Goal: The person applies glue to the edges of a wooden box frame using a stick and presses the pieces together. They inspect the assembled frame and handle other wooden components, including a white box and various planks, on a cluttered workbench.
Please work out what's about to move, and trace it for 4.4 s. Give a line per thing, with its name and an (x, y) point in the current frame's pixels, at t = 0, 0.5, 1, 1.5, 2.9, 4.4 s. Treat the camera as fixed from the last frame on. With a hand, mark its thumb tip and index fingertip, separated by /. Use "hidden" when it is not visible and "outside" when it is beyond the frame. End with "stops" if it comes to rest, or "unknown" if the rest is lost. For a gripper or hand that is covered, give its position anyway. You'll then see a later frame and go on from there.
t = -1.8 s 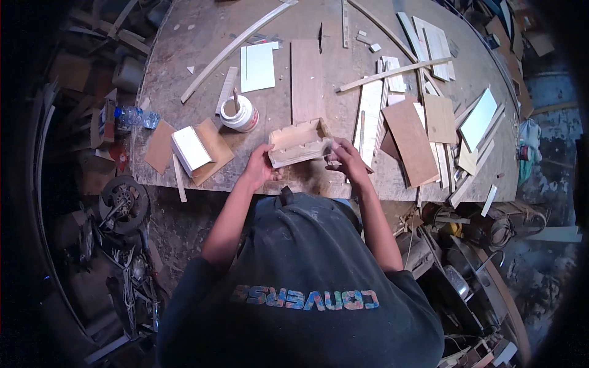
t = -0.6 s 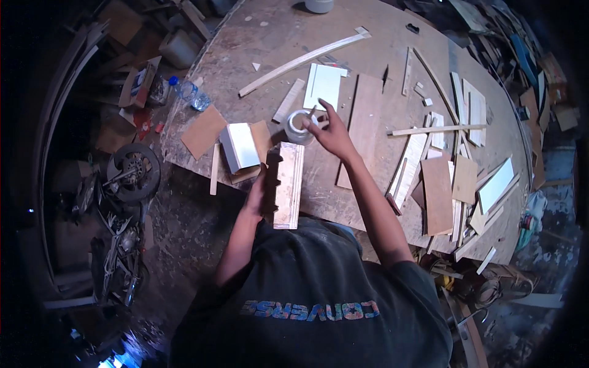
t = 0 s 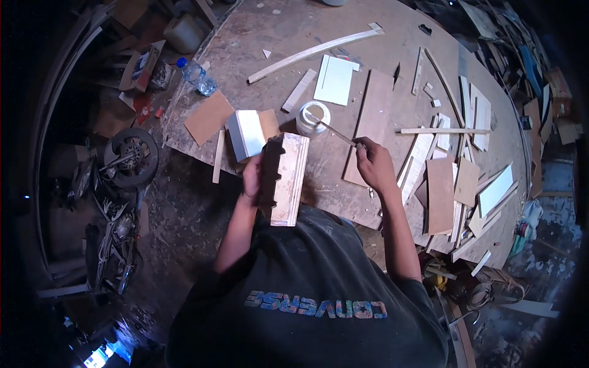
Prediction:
notched wooden box frame: (284, 179) (288, 178) (288, 175) (286, 171) (284, 172) (284, 165)
wooden glue stick: (339, 134) (338, 141) (338, 140) (347, 147) (345, 148) (347, 144)
right hand: (358, 146)/(356, 142) (356, 165)/(358, 157) (359, 157)/(352, 168) (376, 172)/(367, 178) (371, 167)/(365, 174) (369, 172)/(369, 168)

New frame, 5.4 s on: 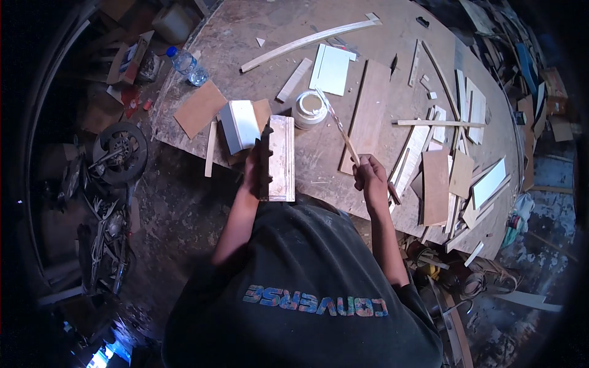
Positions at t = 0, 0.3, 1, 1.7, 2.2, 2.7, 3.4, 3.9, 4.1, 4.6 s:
wooden glue stick: (341, 129) (324, 140) (322, 144) (328, 147) (331, 150) (330, 152) (340, 153) (325, 186) stops
right hand: (363, 156)/(355, 163) (354, 163)/(353, 169) (359, 172)/(360, 174) (364, 171)/(365, 172) (366, 175)/(367, 174) (363, 176)/(364, 176) (373, 177)/(371, 178) (366, 200)/(365, 194) (361, 203)/(360, 195) (364, 206)/(365, 196)

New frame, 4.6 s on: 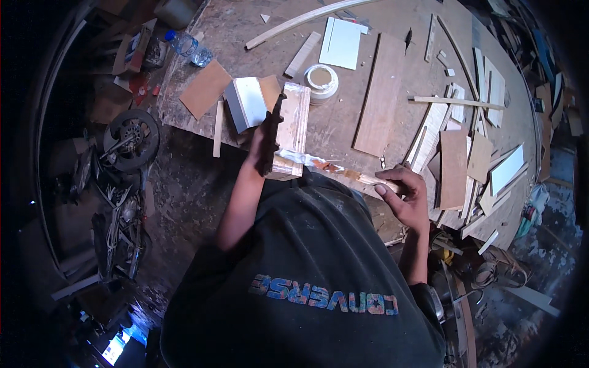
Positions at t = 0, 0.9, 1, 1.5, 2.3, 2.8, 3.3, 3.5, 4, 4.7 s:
notched wooden box frame: (287, 131) (288, 132) (290, 133) (287, 135) (289, 138) (298, 139) (298, 136) (295, 137) (294, 141) (288, 141)
wooden glue stick: (334, 168) (345, 173) (336, 171) (347, 158) (328, 143) (353, 135) (348, 141) (345, 162) (351, 131) (353, 153)
left hand: (268, 119)/(281, 119) (270, 119)/(282, 120) (271, 119)/(285, 120) (269, 121)/(282, 120) (267, 119)/(286, 125) (274, 108)/(297, 113) (274, 105)/(300, 110) (277, 108)/(297, 109) (275, 115)/(296, 116) (270, 125)/(285, 129)
right hand: (377, 187)/(378, 176) (382, 193)/(385, 181) (377, 191)/(379, 179) (388, 185)/(390, 174) (366, 172)/(364, 166) (389, 171)/(380, 171) (381, 177)/(380, 170) (382, 190)/(381, 183) (388, 165)/(387, 158) (389, 175)/(387, 168)

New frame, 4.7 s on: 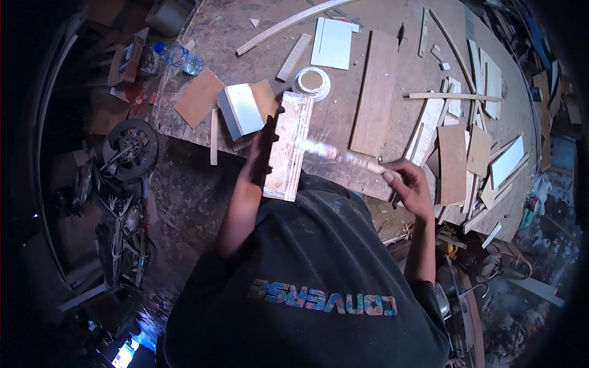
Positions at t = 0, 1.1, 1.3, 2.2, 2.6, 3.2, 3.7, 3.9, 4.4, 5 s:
notched wooden box frame: (284, 145) (283, 141) (284, 140) (288, 142) (286, 140) (252, 131) (255, 135) (260, 136) (269, 141) (281, 144)
wooden glue stick: (347, 157) (339, 184) (327, 180) (341, 183) (355, 170) (341, 88) (318, 72) stops
left hand: (265, 131)/(281, 133) (265, 126)/(279, 129) (265, 125)/(279, 128) (265, 116)/(283, 123) (260, 113)/(278, 116) (206, 116)/(218, 107) (206, 122)/(212, 109) (212, 121)/(216, 109) (221, 123)/(228, 110) (240, 146)/(232, 121)
right hand: (385, 177)/(382, 170) (377, 194)/(374, 189) (371, 195)/(368, 187) (385, 195)/(383, 188) (396, 185)/(394, 177) (363, 97)/(371, 89) (322, 93)/(326, 79) (303, 146)/(318, 108) (306, 169)/(312, 131) (331, 175)/(337, 125)

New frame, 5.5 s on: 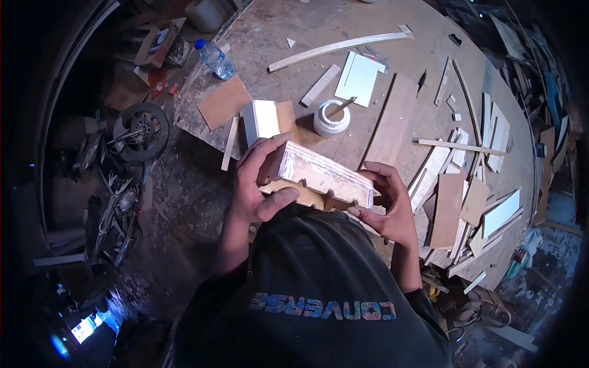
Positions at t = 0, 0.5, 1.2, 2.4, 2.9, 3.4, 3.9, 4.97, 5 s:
notched wooden box frame: (318, 178) (334, 176) (341, 172) (349, 162) (368, 167) (386, 176) (418, 195) (433, 185) (428, 186)
left hand: (293, 187)/(286, 138) (291, 184)/(279, 132) (289, 174)/(280, 122) (330, 124)/(325, 121) (337, 141)/(348, 142) (360, 149)/(364, 152) (391, 171)/(395, 175) (399, 174)/(402, 170) (398, 175)/(402, 170)
right hand: (350, 213)/(367, 164) (366, 211)/(374, 165) (371, 209)/(388, 163) (394, 167)/(402, 151) (399, 186)/(389, 180) (414, 203)/(407, 191) (438, 222)/(430, 213) (436, 233)/(461, 221) (434, 234)/(459, 222)

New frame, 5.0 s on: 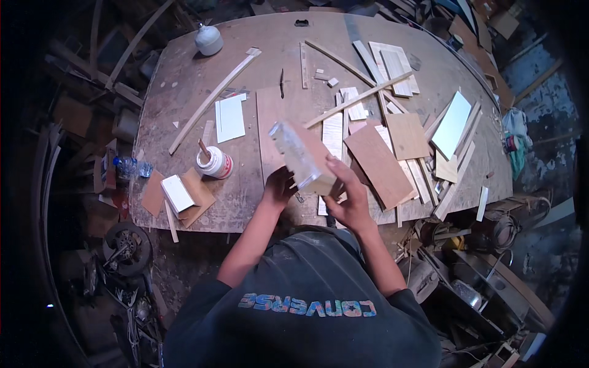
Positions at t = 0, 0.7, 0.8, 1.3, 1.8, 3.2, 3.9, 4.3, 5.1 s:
notched wooden box frame: (305, 158) (287, 172) (288, 171) (271, 182) (283, 167) (308, 160) (306, 161) (312, 167) (313, 168)
left hand: (288, 168)/(293, 163) (281, 165)/(292, 152) (280, 159)/(292, 148) (280, 164)/(297, 160) (309, 162)/(327, 155) (276, 163)/(293, 167) (271, 164)/(275, 159) (306, 178)/(288, 158) (308, 184)/(292, 164)
right hand: (327, 194)/(329, 165) (312, 199)/(307, 169) (310, 202)/(303, 174) (291, 204)/(296, 172) (297, 189)/(303, 158) (329, 155)/(335, 152) (352, 156)/(338, 154) (347, 165)/(334, 158) (323, 182)/(323, 162)

